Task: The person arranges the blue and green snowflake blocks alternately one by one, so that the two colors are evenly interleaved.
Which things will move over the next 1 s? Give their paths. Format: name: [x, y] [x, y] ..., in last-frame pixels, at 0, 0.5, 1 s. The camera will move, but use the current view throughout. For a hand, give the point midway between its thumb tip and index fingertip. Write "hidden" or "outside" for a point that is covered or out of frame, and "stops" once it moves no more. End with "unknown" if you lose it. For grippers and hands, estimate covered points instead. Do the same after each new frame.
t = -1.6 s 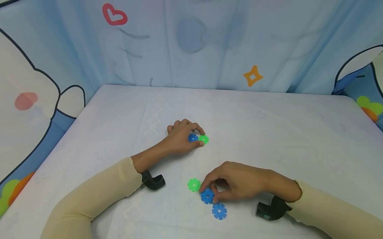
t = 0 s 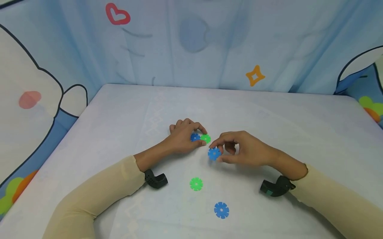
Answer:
blue snowflake block: [214, 153] [218, 138] [217, 139]
right hand: [224, 154] [228, 138] [228, 139]

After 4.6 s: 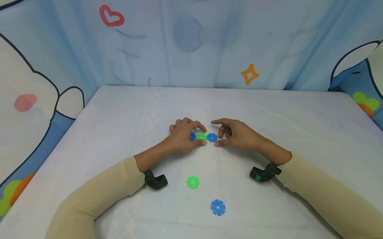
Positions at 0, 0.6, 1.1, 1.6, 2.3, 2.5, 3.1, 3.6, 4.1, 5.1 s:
right hand: [224, 133] [223, 134] [223, 134] [223, 133] [217, 158] [205, 176] [199, 182] [200, 181] [202, 182] [200, 186]

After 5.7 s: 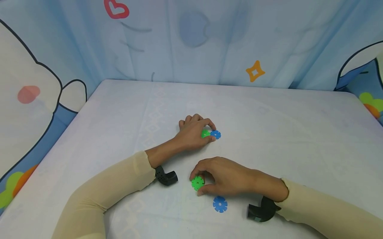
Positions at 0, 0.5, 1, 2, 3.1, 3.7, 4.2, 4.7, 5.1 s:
green snowflake block: [198, 183] [209, 156] [226, 130] [227, 130] [226, 133] stops
right hand: [204, 185] [217, 158] [233, 131] [235, 129] [235, 134] [235, 133] [235, 133] [236, 147] [232, 194]

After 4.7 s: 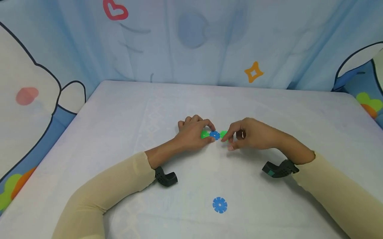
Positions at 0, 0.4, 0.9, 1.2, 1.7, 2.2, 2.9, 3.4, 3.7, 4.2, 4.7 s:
left hand: [224, 134] [226, 134] [234, 134] stops
right hand: [235, 147] [232, 195] [229, 205] [229, 206] stops

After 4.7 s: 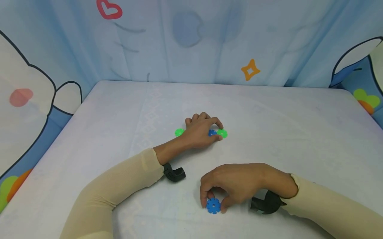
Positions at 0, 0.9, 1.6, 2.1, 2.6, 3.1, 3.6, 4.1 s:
blue snowflake block: [214, 206] [212, 208] [218, 170] [227, 136] [232, 125] [232, 129] stops
right hand: [224, 207] [221, 210] [228, 171] [237, 136] [240, 126] [240, 130] stops

